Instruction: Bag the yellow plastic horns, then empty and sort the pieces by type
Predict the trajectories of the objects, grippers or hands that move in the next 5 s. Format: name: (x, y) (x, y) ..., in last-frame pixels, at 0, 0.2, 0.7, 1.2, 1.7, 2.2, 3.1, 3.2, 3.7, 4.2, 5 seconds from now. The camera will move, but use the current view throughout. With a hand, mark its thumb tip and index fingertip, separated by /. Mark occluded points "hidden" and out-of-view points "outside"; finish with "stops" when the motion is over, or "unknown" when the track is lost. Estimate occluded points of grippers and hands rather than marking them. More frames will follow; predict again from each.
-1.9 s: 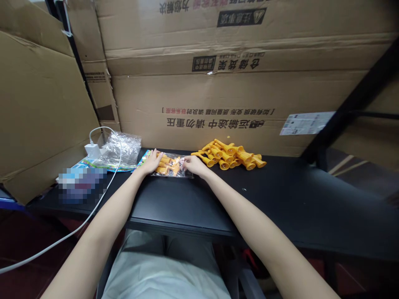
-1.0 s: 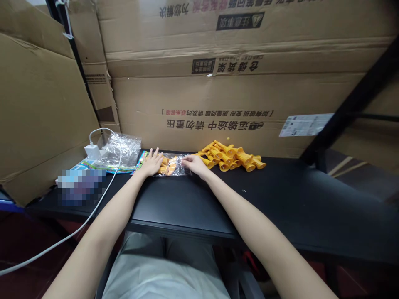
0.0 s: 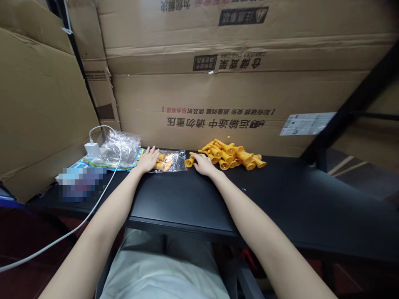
clear plastic bag with colorful header: (163, 161) (163, 161) (164, 162) (168, 163) (171, 166) (171, 166) (166, 165) (166, 165) (168, 166) (162, 164) (170, 176)
yellow plastic horn: (192, 161) (191, 162) (189, 158) (179, 162) (174, 164) (172, 163) hidden hidden hidden hidden hidden
left hand: (159, 154)/(159, 150) (159, 154)/(159, 149) (155, 149)/(154, 145) (152, 146)/(153, 145) (163, 150)/(159, 146) (163, 151)/(159, 147) (153, 146)/(156, 147) (154, 147)/(155, 147) (155, 153)/(155, 149) (155, 158)/(161, 158) (159, 157)/(161, 159)
right hand: (195, 163)/(189, 157) (194, 165)/(190, 160) (194, 161)/(190, 158) (182, 165)/(180, 162) (175, 165)/(174, 163) (182, 164)/(182, 165) (178, 167)/(177, 163) (177, 168)/(174, 163) (179, 164)/(178, 162) (182, 162)/(183, 164) (187, 160)/(189, 165)

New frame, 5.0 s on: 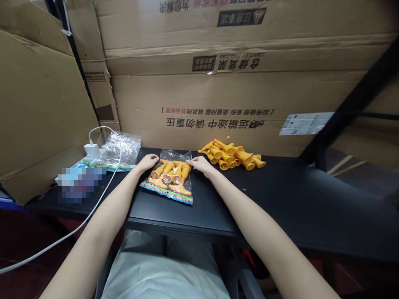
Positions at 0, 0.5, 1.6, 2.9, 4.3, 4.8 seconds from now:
clear plastic bag with colorful header: (170, 176) (171, 177) (172, 182) (173, 185) (303, 149) (294, 156)
left hand: (159, 158)/(160, 159) (160, 158)/(157, 162) (159, 163)/(159, 159) (161, 160)/(165, 165) (153, 152)/(158, 151) (155, 153)/(160, 152)
right hand: (186, 160)/(189, 166) (183, 161)/(186, 162) (187, 164)/(186, 160) (181, 168)/(188, 166) (308, 157)/(315, 153) unknown

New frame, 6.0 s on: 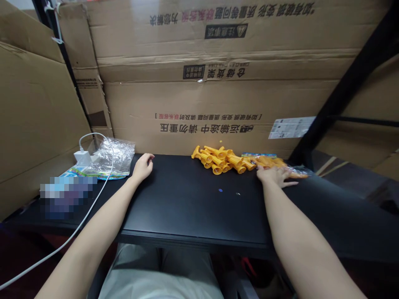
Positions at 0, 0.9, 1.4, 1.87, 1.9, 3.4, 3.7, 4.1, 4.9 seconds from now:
clear plastic bag with colorful header: (114, 158) (114, 158) (121, 157) (131, 148) (134, 147) (151, 162) (150, 164) (152, 166) (169, 169)
yellow plastic horn: hidden hidden (197, 158) (194, 160) (194, 160) (195, 151) (183, 167) (184, 170) (175, 172)
left hand: (150, 161)/(155, 159) (147, 166)/(139, 165) (133, 168)/(134, 164) (140, 162)/(146, 150) (142, 162)/(150, 149) (153, 168)/(154, 167) (161, 171)/(153, 167) (159, 174)/(154, 167) (157, 162)/(159, 158)
right hand: (262, 165)/(275, 165) (216, 156)/(215, 148) (203, 165)/(201, 155) (202, 166)/(198, 162) (202, 166)/(198, 162) (199, 157)/(197, 152) (188, 170)/(185, 165) (189, 173)/(188, 168) (180, 174)/(179, 170)

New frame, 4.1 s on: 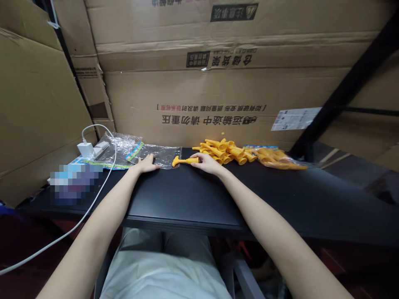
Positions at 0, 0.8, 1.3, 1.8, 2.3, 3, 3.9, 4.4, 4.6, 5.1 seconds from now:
clear plastic bag with colorful header: (155, 156) (171, 159) (176, 160) (179, 162) stops
yellow plastic horn: (186, 161) (177, 163) (175, 163) (170, 163) (168, 162) (175, 159) (171, 161) (167, 163) stops
left hand: (161, 166)/(156, 158) (159, 153)/(161, 150) (149, 155)/(153, 152) (154, 159)/(157, 154) (154, 161)/(156, 155) (153, 162)/(154, 159) (148, 159)/(151, 158) (151, 162)/(152, 158) (151, 163)/(151, 159) (161, 158)/(162, 157)
right hand: (191, 164)/(189, 159) (182, 165)/(181, 162) (185, 169)/(189, 169) (177, 170)/(179, 166) (176, 167)/(178, 167) (179, 164)/(181, 162) (178, 168)/(179, 161) (175, 169)/(173, 163) (176, 169)/(173, 163) (175, 170)/(172, 168)

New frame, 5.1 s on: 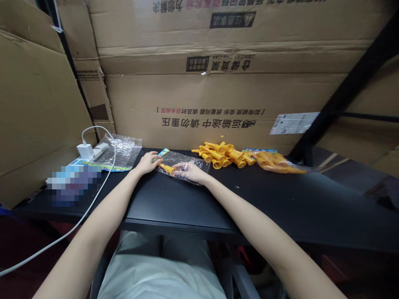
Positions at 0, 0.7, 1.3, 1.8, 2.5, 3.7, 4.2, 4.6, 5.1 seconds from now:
clear plastic bag with colorful header: (178, 165) (174, 165) (164, 162) (162, 162) (169, 167) (173, 171) (163, 164) stops
yellow plastic horn: (165, 168) (163, 168) (156, 167) (156, 167) (159, 170) (165, 174) (154, 169) stops
yellow plastic horn: hidden hidden (216, 162) (192, 158) (177, 164) (172, 161) (159, 157) stops
yellow plastic horn: hidden hidden hidden hidden hidden hidden hidden (206, 156) (198, 152)
left hand: (160, 160)/(161, 159) (158, 160)/(154, 164) (153, 159)/(153, 155) (154, 158)/(153, 155) (160, 162)/(161, 157) (167, 165)/(168, 159) (152, 161)/(155, 156) (156, 158)/(156, 155) (158, 159)/(157, 155)
right hand: (174, 173)/(170, 170) (189, 160)/(184, 159) (215, 156)/(217, 154) (197, 160)/(198, 158) (184, 169)/(184, 163) (180, 167)/(177, 159) (210, 154)/(208, 146) (206, 155)/(207, 147) (192, 154)/(194, 150)

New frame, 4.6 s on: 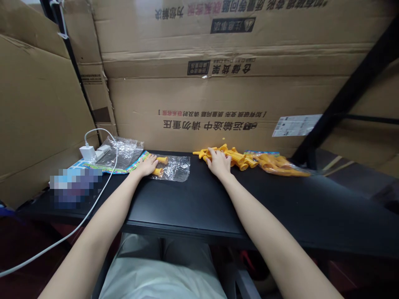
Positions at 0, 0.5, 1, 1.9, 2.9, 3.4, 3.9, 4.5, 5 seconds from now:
yellow plastic horn: (155, 172) (156, 171) (157, 171) (164, 174) (163, 175) (165, 175) (164, 173) (163, 172) (159, 169)
yellow plastic horn: (160, 159) (161, 159) (160, 159) (168, 164) (166, 165) (167, 165) (166, 164) (164, 163) (159, 161)
yellow plastic horn: (208, 158) (200, 154) (191, 167) (186, 164) (180, 164) (170, 160) (173, 162) (174, 165) (168, 162)
left hand: (157, 160)/(158, 157) (159, 161)/(159, 157) (159, 160)/(159, 157) (166, 163)/(166, 162) (162, 161)/(159, 157) (163, 161)/(160, 156) (161, 158)/(159, 157) (159, 161)/(159, 163) (152, 160)/(153, 161)
right hand: (208, 158)/(208, 150) (194, 156)/(195, 152) (203, 164)/(198, 163) (193, 167)/(192, 168) (188, 167)/(187, 166) (183, 170)/(179, 162) (182, 170)/(176, 164) (212, 160)/(212, 154) (215, 159)/(212, 155)

